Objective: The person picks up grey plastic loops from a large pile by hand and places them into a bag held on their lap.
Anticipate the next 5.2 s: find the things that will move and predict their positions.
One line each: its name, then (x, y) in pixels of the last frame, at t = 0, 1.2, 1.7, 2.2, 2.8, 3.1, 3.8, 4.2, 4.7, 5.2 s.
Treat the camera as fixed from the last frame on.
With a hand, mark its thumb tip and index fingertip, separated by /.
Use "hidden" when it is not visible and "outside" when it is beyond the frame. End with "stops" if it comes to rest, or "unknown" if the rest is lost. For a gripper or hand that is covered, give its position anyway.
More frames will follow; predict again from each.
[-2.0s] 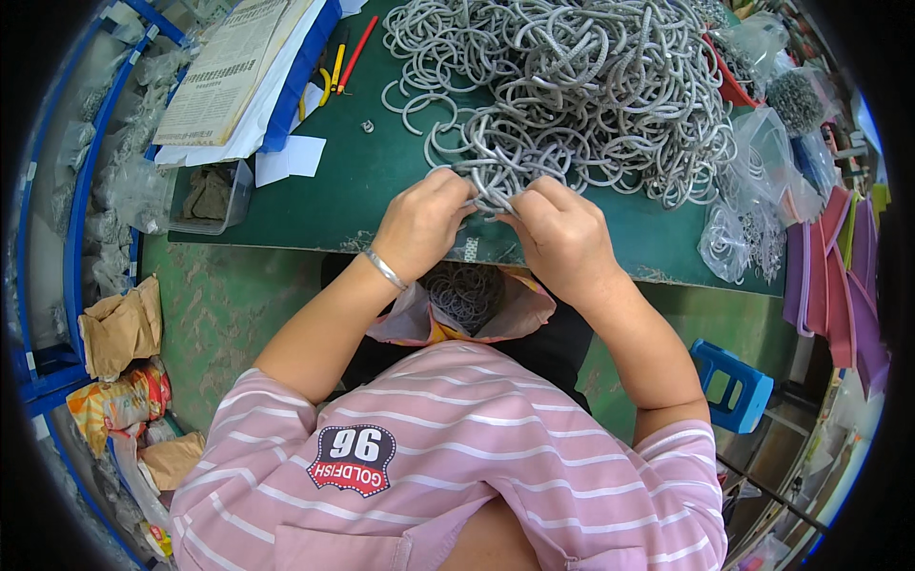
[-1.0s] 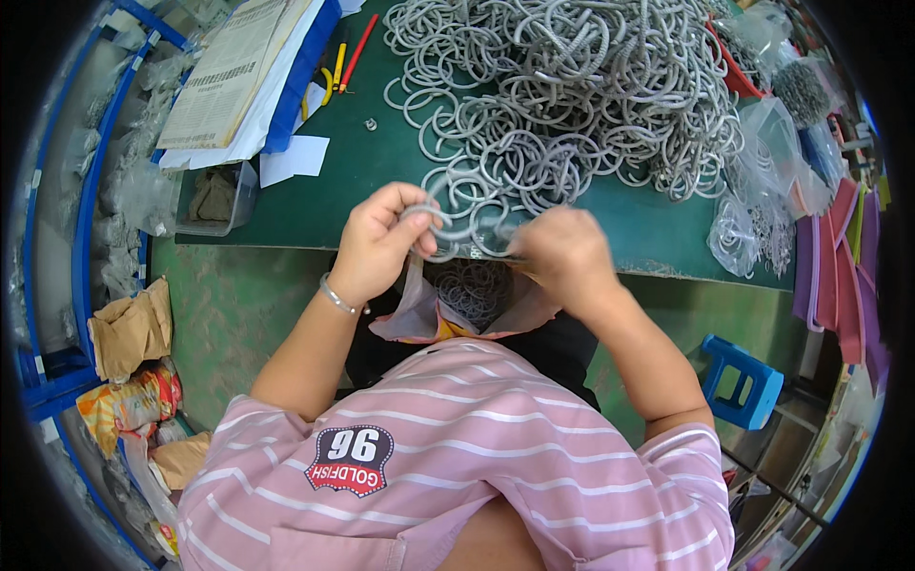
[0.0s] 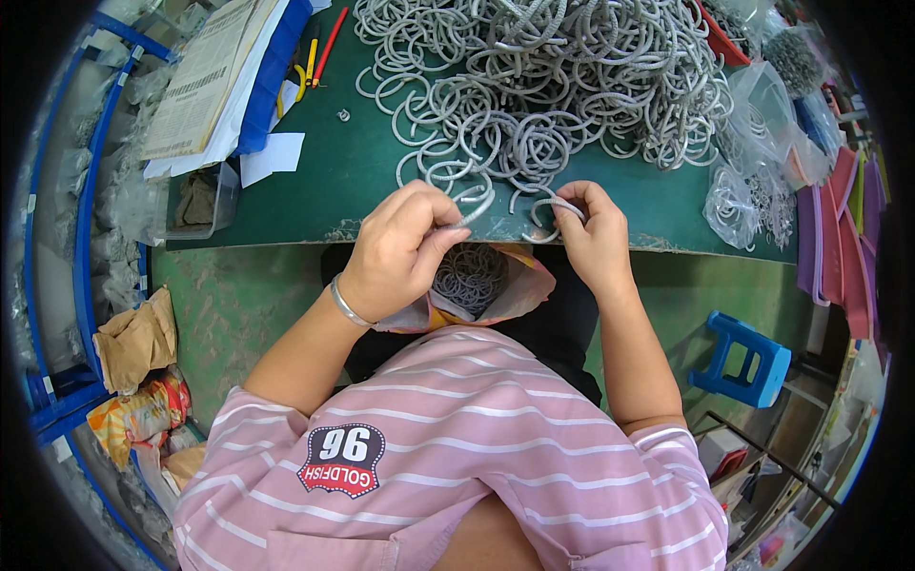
tangled clump of grey plastic loops: (532, 146) (533, 142) (515, 137) (529, 133) (528, 141) (529, 136) (504, 135) (521, 146) (520, 143) (527, 140)
small bunch of grey plastic loops: hidden hidden hidden hidden hidden (437, 202) (436, 211) (445, 244) hidden hidden
left hand: (454, 237)/(448, 223) (475, 193)/(444, 178) (430, 150)/(418, 162) (389, 149)/(390, 145) (459, 165)/(450, 151) (404, 157)/(407, 161) (413, 204)/(396, 184) (420, 235)/(417, 218) (421, 153)/(417, 136) (418, 140)/(396, 111)
right hand: (562, 206)/(560, 198) (512, 205)/(526, 193) (529, 173)/(541, 170) (564, 155)/(556, 145) (531, 153)/(544, 149) (530, 158)/(536, 156) (518, 165)/(523, 158) (526, 203)/(521, 189) (518, 209)/(510, 188) (434, 163)/(433, 151)

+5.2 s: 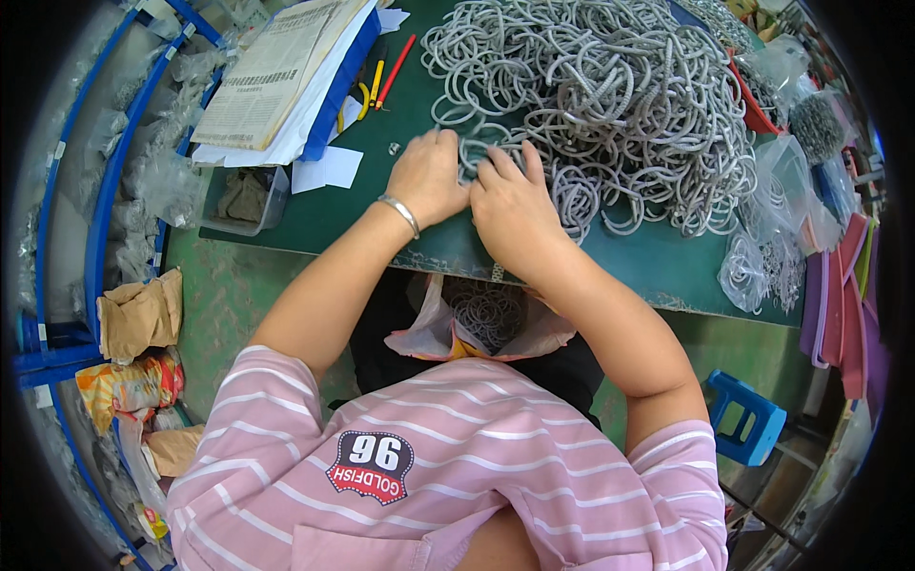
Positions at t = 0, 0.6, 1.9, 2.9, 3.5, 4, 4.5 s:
tangled clump of grey plastic loops: (572, 197) (572, 197) (570, 198) (560, 192) (565, 189) (555, 172) (561, 198)
small bunch of grey plastic loops: (483, 151) (492, 237) hidden hidden hidden hidden hidden
left hand: (469, 180)/(451, 147) (461, 233)/(461, 200) (521, 289)/(522, 253) (504, 256)/(490, 242) (550, 217)/(543, 166) (527, 161)/(517, 155) (522, 237)/(528, 200)
right hand: (484, 205)/(484, 193) (520, 276)/(530, 248) (585, 211)/(592, 209) (532, 263)/(538, 250) (551, 232)/(581, 200) (547, 173)/(559, 167) (565, 221)/(570, 215)

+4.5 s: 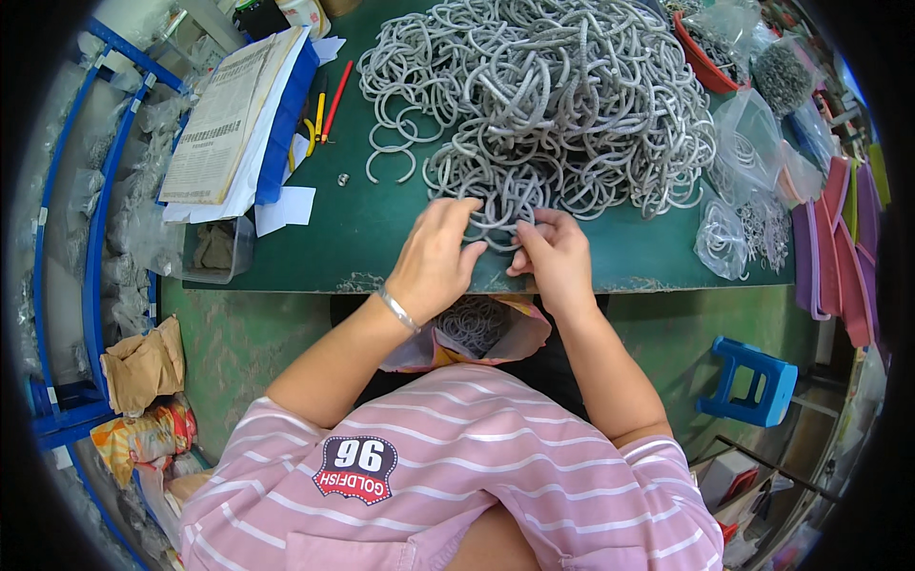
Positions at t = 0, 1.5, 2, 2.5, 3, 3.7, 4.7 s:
tangled clump of grey plastic loops: (508, 200) (517, 209) (513, 202) (512, 208) (517, 207) (480, 205) (507, 198)
left hand: (477, 244)/(477, 207) (479, 233)/(492, 213) (483, 214)/(471, 195) (466, 211)/(471, 200) (491, 209)/(480, 186) (449, 202)/(446, 191) (417, 226)/(422, 232)
right hand: (521, 221)/(527, 213) (540, 240)/(543, 234) (494, 257)/(500, 247) (530, 257)/(536, 245) (543, 246)/(545, 237) (542, 259)/(544, 246) (558, 233)/(559, 233)

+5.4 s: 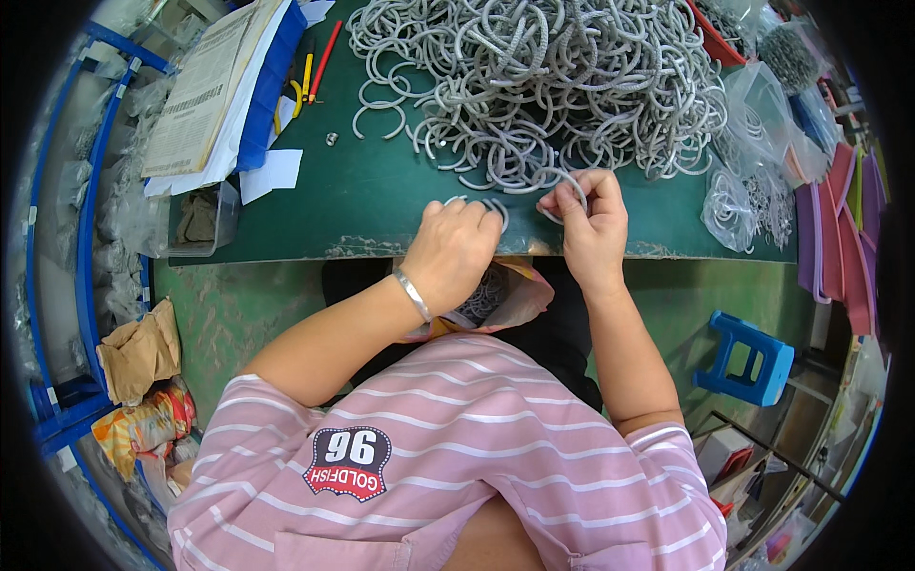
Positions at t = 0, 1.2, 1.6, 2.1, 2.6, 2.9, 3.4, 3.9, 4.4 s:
tangled clump of grey plastic loops: (512, 160) (512, 160) (515, 153) (497, 151) (480, 142) (455, 118) (453, 134) stops
grey plastic loop: (563, 196) (542, 192) (494, 294) hidden hidden hidden hidden hidden hidden
small bunch of grey plastic loops: hidden hidden hidden hidden hidden (528, 160) (528, 160) (535, 172) (535, 223)
left hand: (480, 245)/(490, 231) (476, 272)/(481, 255) (489, 167)/(487, 135) (472, 145)/(458, 150) (453, 133)/(437, 137) (434, 80)/(425, 92) (411, 125)/(408, 119) (444, 179)/(435, 176) (459, 180)/(446, 204)
right hand: (557, 188)/(568, 195) (555, 177)/(558, 169) (498, 282)/(503, 272) (536, 169)/(543, 166) (529, 151)/(539, 156) (548, 108)/(550, 119) (587, 156)/(589, 161) (550, 187)/(561, 187) (526, 243)/(526, 221)

